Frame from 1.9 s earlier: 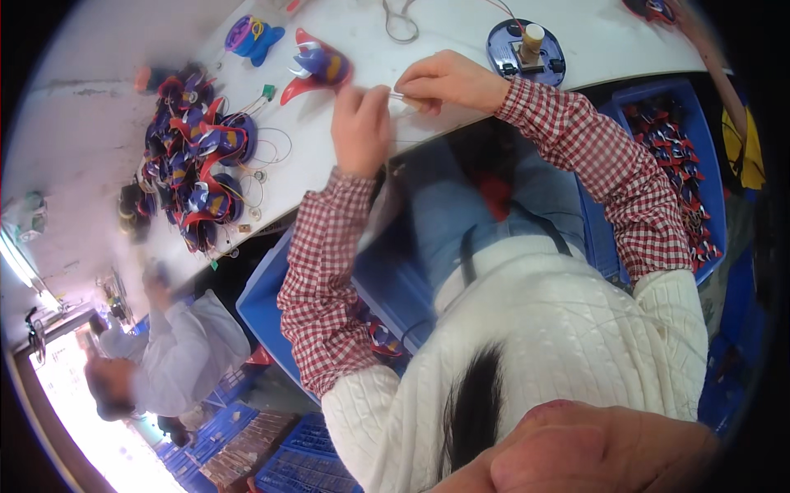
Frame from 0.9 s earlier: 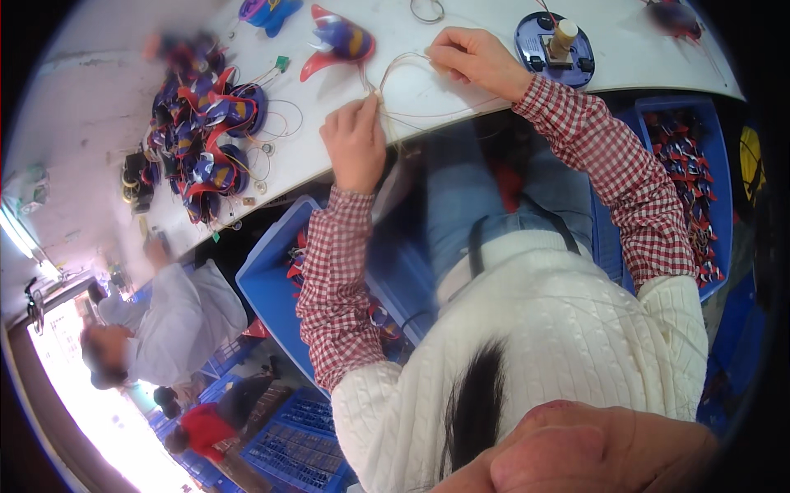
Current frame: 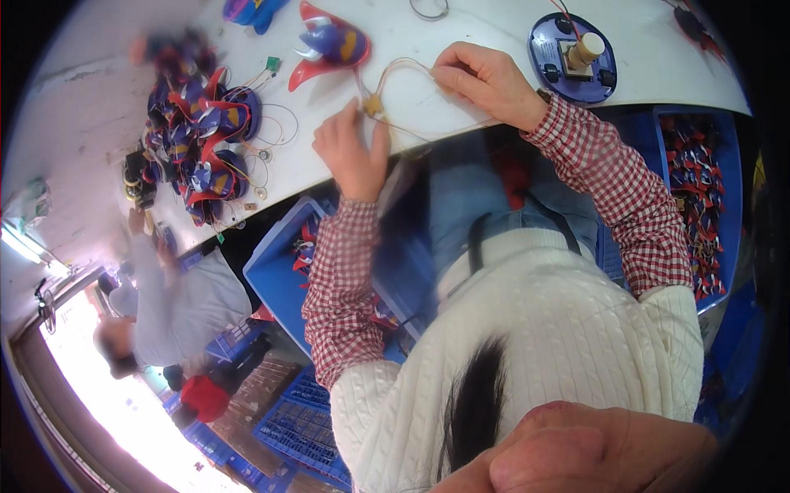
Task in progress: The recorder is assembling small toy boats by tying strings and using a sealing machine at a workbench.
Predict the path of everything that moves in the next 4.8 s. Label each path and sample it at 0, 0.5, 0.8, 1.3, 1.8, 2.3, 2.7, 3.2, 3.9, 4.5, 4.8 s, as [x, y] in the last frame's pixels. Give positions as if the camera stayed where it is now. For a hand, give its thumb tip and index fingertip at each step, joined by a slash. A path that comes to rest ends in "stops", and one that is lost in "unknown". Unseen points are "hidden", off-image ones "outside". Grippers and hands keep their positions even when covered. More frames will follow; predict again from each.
wire harness with small circuit boards: [389, 89] [387, 85] [389, 84] [394, 94] [384, 98] [387, 112] [425, 161] [435, 148] [438, 148] [401, 95] [400, 101]
left hand: [374, 122]/[362, 101] [363, 106]/[354, 101] [359, 101]/[354, 100] [367, 152]/[353, 138] [437, 165]/[430, 152] [429, 210]/[430, 198] [454, 198]/[454, 185] [452, 171]/[450, 159] [447, 175]/[445, 161] [441, 192]/[442, 178] [449, 184]/[452, 168]

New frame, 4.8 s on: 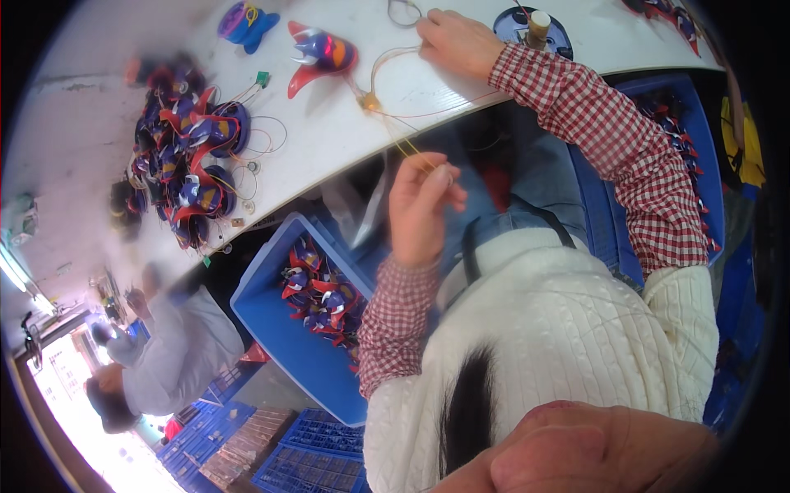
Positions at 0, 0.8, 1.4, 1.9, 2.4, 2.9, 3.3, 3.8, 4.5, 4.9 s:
wooden-handled test probe with cable: [537, 30] [537, 30] [537, 30] [537, 30] [537, 30] [537, 30] [537, 30] [542, 32] [547, 44] [545, 45]
wire harness with small circuit boards: [385, 99] [381, 101] [377, 99] [378, 104] [380, 104] [378, 105] [361, 99] [371, 86] stops
left hand: [439, 170]/[440, 157] [420, 109]/[434, 114] [427, 100]/[439, 108] [429, 105]/[441, 113] [431, 109]/[442, 117] [430, 111]/[440, 119] [396, 87]/[409, 87] [499, 108]/[462, 73] [537, 83]/[504, 29] [546, 99]/[512, 30]
right hand: [429, 41]/[428, 34] [443, 104]/[436, 97] [453, 107]/[445, 98] [456, 110]/[450, 102] [455, 114]/[449, 108] [454, 116]/[446, 110] [460, 102]/[451, 84] [550, 58]/[547, 27] [534, 61]/[539, 49] [532, 57]/[535, 46]

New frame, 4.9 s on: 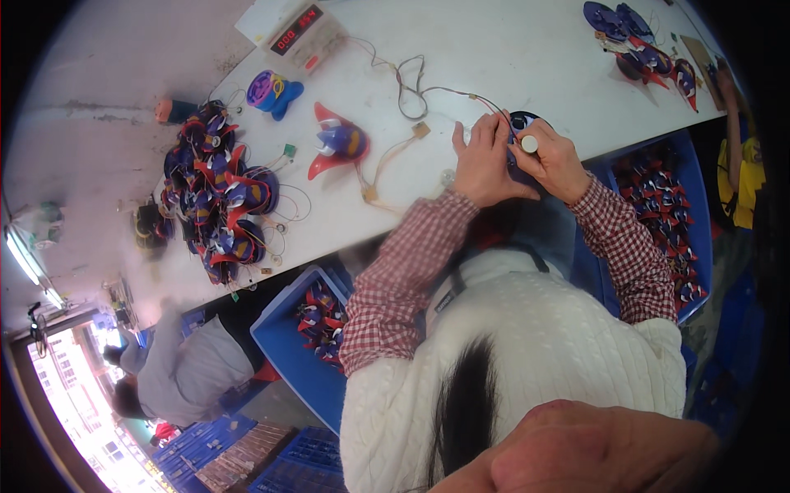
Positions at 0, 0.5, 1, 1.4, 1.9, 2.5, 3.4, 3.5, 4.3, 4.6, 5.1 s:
purple toy shell with red wings: [341, 141] [341, 141] [341, 141] [344, 119] [340, 115] [376, 117] [507, 121] [509, 121] [189, 269] [144, 289] [157, 281]
round blue toy base: [520, 138] [524, 143] [515, 146] [515, 146] [515, 146] [515, 146] [517, 153] [521, 155] [185, 290] [165, 277] [170, 280]
wooden-handled test probe with cable: [527, 144] [540, 128] [519, 56] [515, 63] stops
wire harness with small circuit boards: [380, 176] [380, 176] [380, 176] [380, 176] [393, 147] [431, 137] hidden hidden hidden hidden hidden
left hand: [530, 181]/[505, 117] [532, 179]/[499, 109] [411, 183]/[390, 169] [367, 132]/[332, 136] [362, 120]/[330, 126] [363, 125]/[357, 99] [519, 148]/[487, 114] [519, 151]/[488, 114] [205, 280]/[185, 272] [144, 273]/[150, 275] [191, 235]/[198, 228]
right hand: [518, 149]/[521, 139] [529, 140]/[531, 130] [504, 48]/[510, 42] [400, 205]/[384, 177] [368, 179]/[368, 178] [450, 117]/[433, 111] [535, 113]/[531, 96] [538, 115]/[533, 95] [466, 164]/[455, 140] [475, 175]/[467, 158] [463, 180]/[459, 178]

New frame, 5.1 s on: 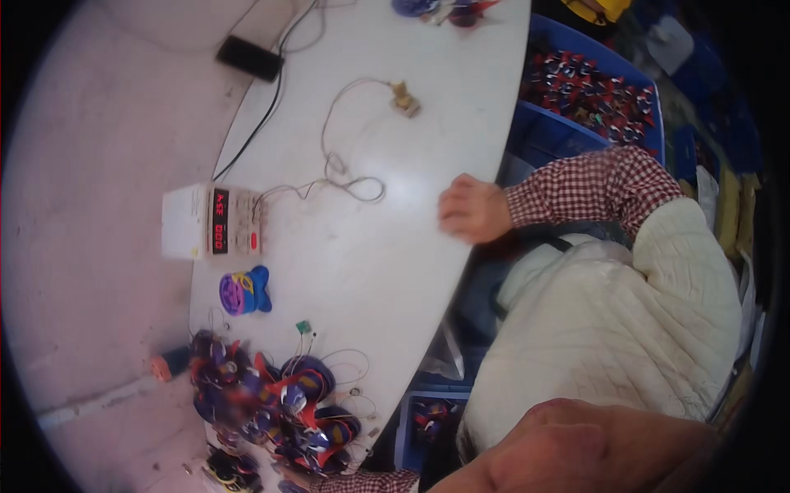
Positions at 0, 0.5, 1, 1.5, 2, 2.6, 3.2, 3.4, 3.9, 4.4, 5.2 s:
purple toy shell with red wings: outside [291, 488] [299, 465] stops
wooden-handled test probe with cable: [404, 100] [404, 100] [404, 100] [404, 100] [404, 100] [404, 100] [404, 100] [404, 100] [404, 100] [404, 100] [426, 125]
purple toy shell with red wings: hidden [474, 1] [474, 1] [456, 12] [483, 72] [526, 146] [519, 164] [495, 206] [350, 360] [327, 278] [336, 279]
round blue toy base: hidden [415, 1] [415, 1] [415, 1] [415, 1] [365, 92] [395, 72] [430, 59] [435, 135] [436, 151] [439, 153]
wire harness with small circuit boards: hidden hidden hidden hidden [451, 59] [479, 101] [486, 107] [494, 133] [442, 303] [415, 289] [415, 289]
left hand: [275, 454]/[275, 444] [282, 445]/[280, 444] [506, 125]/[495, 112] [484, 97]/[473, 95] [470, 94]/[456, 92] [524, 154]/[492, 155] [520, 171]/[490, 170] [496, 223]/[462, 212] [361, 362]/[331, 358] [330, 290]/[304, 280] [411, 166]/[395, 166]
right hand: [450, 222]/[447, 223] [478, 75]/[474, 52] [459, 26]/[454, 15] [445, 35]/[449, 22] [487, 107]/[485, 105] [359, 87]/[338, 74] [395, 69]/[389, 58] [420, 55]/[414, 47] [435, 156]/[424, 150] [434, 153]/[412, 129] [425, 134]/[417, 124]

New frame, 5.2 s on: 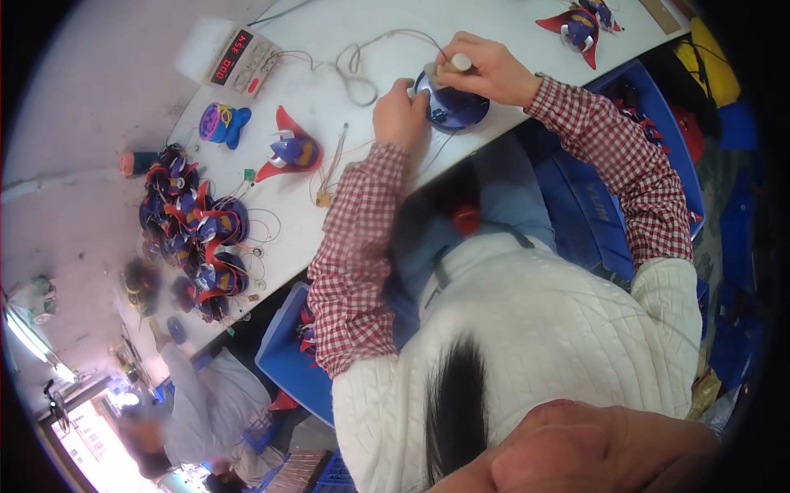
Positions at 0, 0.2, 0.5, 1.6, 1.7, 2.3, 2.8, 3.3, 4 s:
wooden-handled test probe with cable: [451, 68] [458, 84] [461, 94] stops
wire harness with small circuit boards: [328, 186] [328, 186] [328, 186] [342, 191] [344, 191] [345, 190] [344, 189] [350, 190] [355, 189]
left hand: [421, 96]/[409, 88] [422, 97]/[413, 87] [420, 97]/[414, 86] [400, 198]/[395, 190] [403, 198]/[400, 190] [400, 187]/[402, 181] [400, 184]/[404, 181] [330, 196]/[317, 188] [321, 195]/[321, 187]
right hand: [444, 74]/[442, 62] [452, 92]/[450, 78] [456, 101]/[454, 89] [412, 161]/[404, 161] [412, 163]/[406, 164] [419, 168]/[410, 167] [421, 172]/[411, 171] [428, 157]/[413, 151] [414, 161]/[412, 154]

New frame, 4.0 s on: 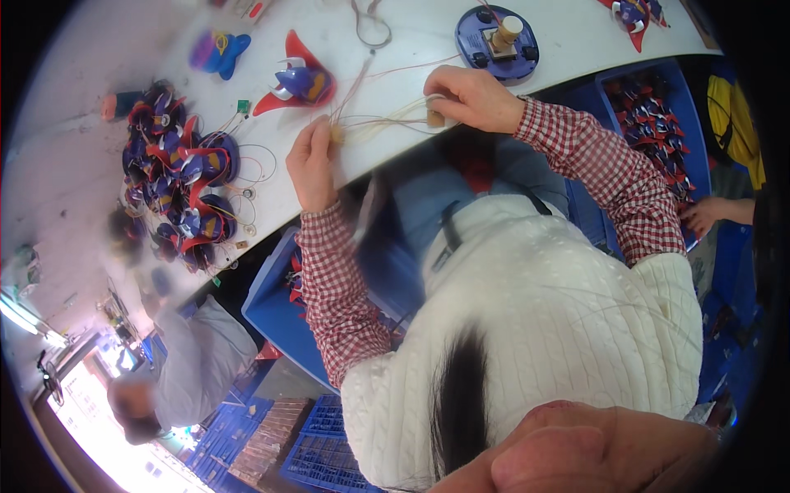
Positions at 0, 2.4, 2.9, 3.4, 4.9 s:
left hand: [326, 130]/[325, 122] [327, 135]/[310, 128] [432, 146]/[421, 140] [433, 128]/[421, 124] [420, 138]/[417, 138]

